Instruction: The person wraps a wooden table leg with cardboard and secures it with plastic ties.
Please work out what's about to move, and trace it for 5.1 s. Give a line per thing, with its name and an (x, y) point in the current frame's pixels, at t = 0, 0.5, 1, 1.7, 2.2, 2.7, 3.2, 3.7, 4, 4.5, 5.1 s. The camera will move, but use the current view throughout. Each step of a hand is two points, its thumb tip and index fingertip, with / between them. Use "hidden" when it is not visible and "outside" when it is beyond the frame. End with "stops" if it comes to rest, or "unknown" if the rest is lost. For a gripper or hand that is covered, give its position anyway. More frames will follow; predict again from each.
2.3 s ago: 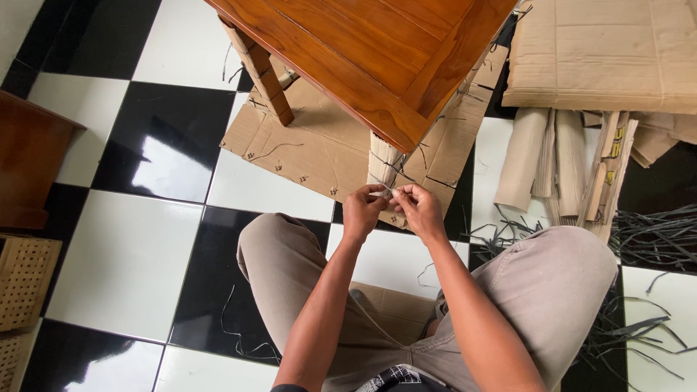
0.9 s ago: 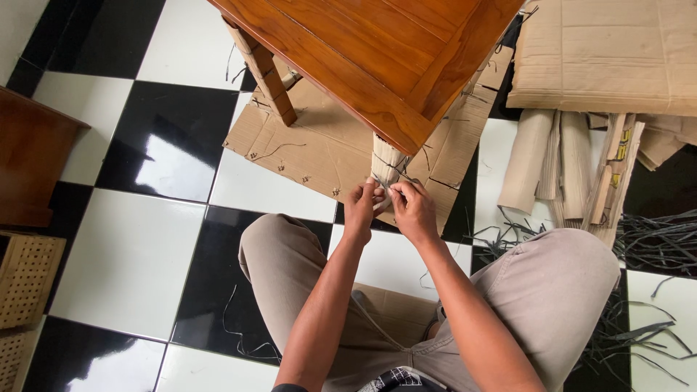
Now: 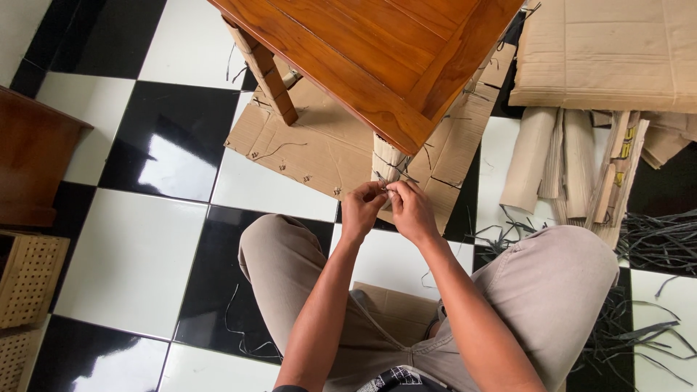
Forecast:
left hand: (387, 198)/(386, 185) (377, 190)/(375, 189) (373, 187)/(372, 187) (381, 199)/(384, 196) (372, 177)/(380, 182) (382, 185)/(381, 186) (383, 186)/(384, 184) (384, 187)/(385, 184) (383, 188)/(387, 184) (381, 188)/(383, 182) (379, 185)/(381, 182)
right hand: (392, 194)/(387, 190) (405, 189)/(405, 188) (411, 189)/(412, 188) (391, 191)/(387, 183) (389, 187)/(383, 185) (394, 193)/(385, 183) (392, 184)/(396, 185) (390, 187)/(387, 181) (389, 187)/(389, 184) stops

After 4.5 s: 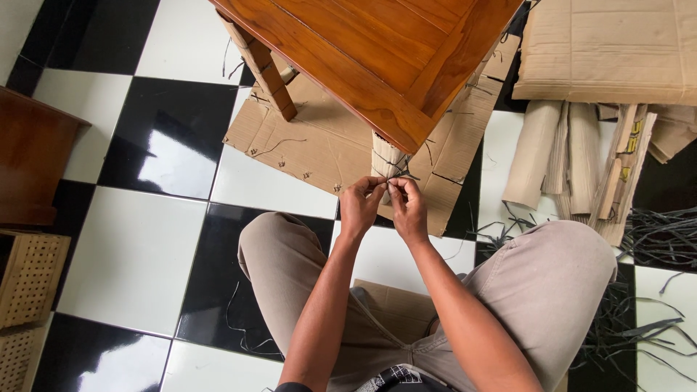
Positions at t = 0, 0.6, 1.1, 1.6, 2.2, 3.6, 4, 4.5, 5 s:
black plastic tie: hidden hidden hidden hidden (442, 236) (459, 223) (447, 214) (411, 197) (388, 161)
left hand: (382, 188)/(384, 181) (380, 184)/(382, 181) (378, 178)/(377, 175) (405, 198)/(398, 196) (437, 227)/(434, 225) (465, 212)/(461, 224) (441, 202)/(439, 210) (368, 185)/(367, 187) (379, 159)/(388, 143)
right hand: (390, 185)/(387, 183) (392, 187)/(392, 186) (400, 190)/(402, 193) (406, 206)/(406, 206) (441, 245)/(446, 237) (459, 225)/(461, 217) (451, 224)/(447, 223) (449, 187)/(446, 189) (412, 164)/(410, 155)

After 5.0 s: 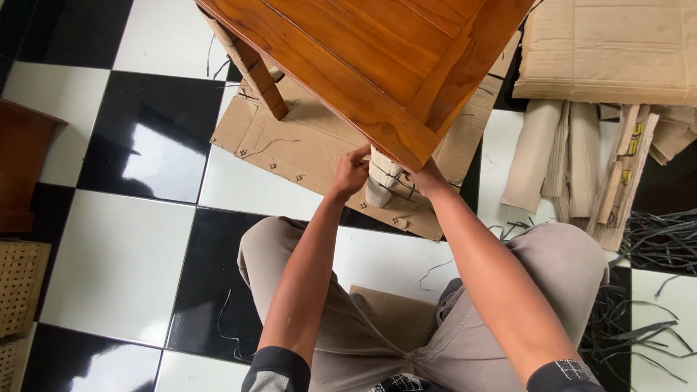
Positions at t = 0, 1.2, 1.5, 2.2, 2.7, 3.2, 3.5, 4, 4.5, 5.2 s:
black plastic tie: (383, 166) (384, 212) (384, 215) (383, 208) (381, 210) (380, 208) stops
left hand: (374, 164)/(382, 148) (378, 207)/(377, 206) (384, 209)/(382, 209) (386, 214)/(382, 211) (379, 217)/(377, 208) (378, 211)/(377, 211) (380, 206)/(379, 208) (377, 201)/(380, 202) (376, 214)/(379, 198) (375, 209)/(372, 208)
right hand: (408, 168)/(405, 159) (389, 213)/(388, 211) (388, 222)/(387, 223) (383, 209)/(382, 205) (384, 210)/(384, 210) (386, 213)/(381, 209) (384, 209)/(384, 209) (386, 205)/(385, 208) (385, 210)/(381, 206) (392, 207)/(393, 205)

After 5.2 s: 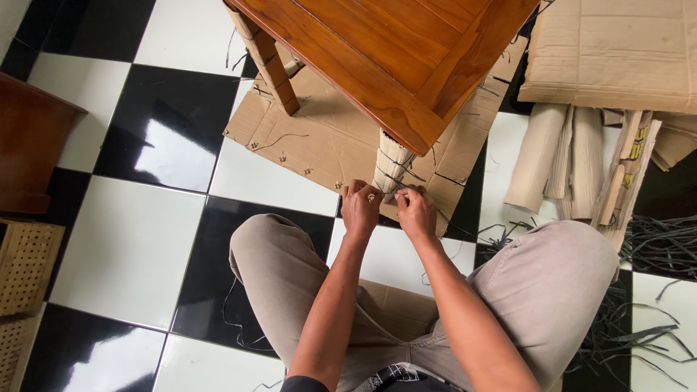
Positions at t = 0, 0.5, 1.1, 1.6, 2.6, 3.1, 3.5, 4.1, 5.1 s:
left hand: (381, 197)/(378, 197) (375, 192)/(374, 195) (394, 200)/(393, 200) (392, 205)/(392, 203) (383, 197)/(383, 199) (384, 191)/(387, 196) (386, 194)/(387, 197) (385, 194)/(387, 197) (384, 194)/(384, 191)
right hand: (398, 197)/(398, 195) (404, 193)/(407, 193) (388, 205)/(389, 205) (390, 192)/(391, 194) stops

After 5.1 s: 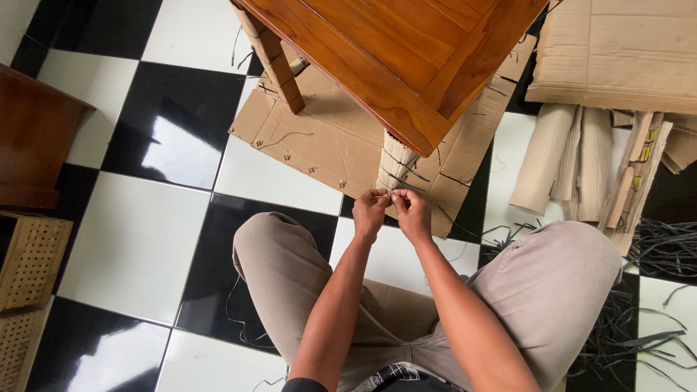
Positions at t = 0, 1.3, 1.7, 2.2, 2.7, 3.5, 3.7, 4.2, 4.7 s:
black plastic tie: hidden hidden hidden hidden hidden (469, 235) (441, 228) (426, 220) (416, 225)
left hand: (388, 197)/(387, 194) (384, 193)/(386, 195) (389, 196)/(390, 199) (393, 197)/(392, 196) (399, 205)/(399, 206) (435, 227)/(435, 226) (432, 225)/(431, 225) (423, 207)/(422, 211) (415, 218)/(412, 221)
right hand: (395, 198)/(394, 195) (402, 200)/(406, 198) (399, 204)/(401, 205) (400, 210)/(398, 210) (398, 225)/(401, 225) (463, 246)/(468, 237) (455, 233)/(449, 225) (430, 223)/(431, 222) (421, 210)/(422, 209)

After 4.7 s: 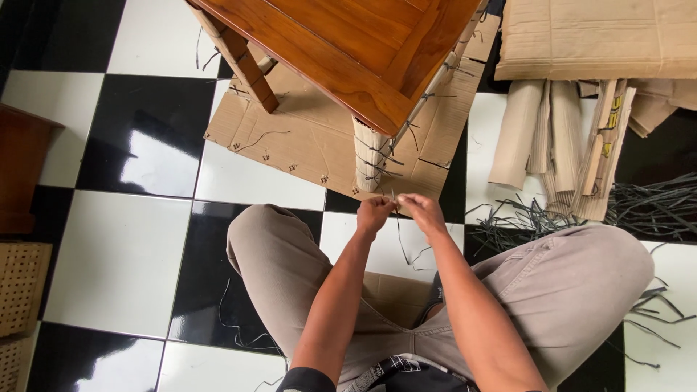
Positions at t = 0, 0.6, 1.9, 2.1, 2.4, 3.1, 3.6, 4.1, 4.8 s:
black plastic tie: (396, 212) (385, 202) (374, 195) (376, 195) (375, 194) (369, 193) (373, 202) (370, 204) (365, 198)
left hand: (395, 206)/(393, 208) (353, 178)/(352, 180) (357, 162)/(360, 151) (361, 161)/(362, 163) (351, 157)/(352, 161) (357, 194)/(358, 196) (365, 199)/(365, 202) (370, 197)/(371, 199) (368, 206)/(367, 205)
right hand: (398, 197)/(400, 196) (408, 187)/(408, 188) (399, 168)/(402, 168) (394, 168)/(397, 168) (395, 173)/(399, 173) (380, 190)/(382, 189) (380, 204)/(380, 201) (371, 207)/(369, 207) (363, 196)/(364, 192)

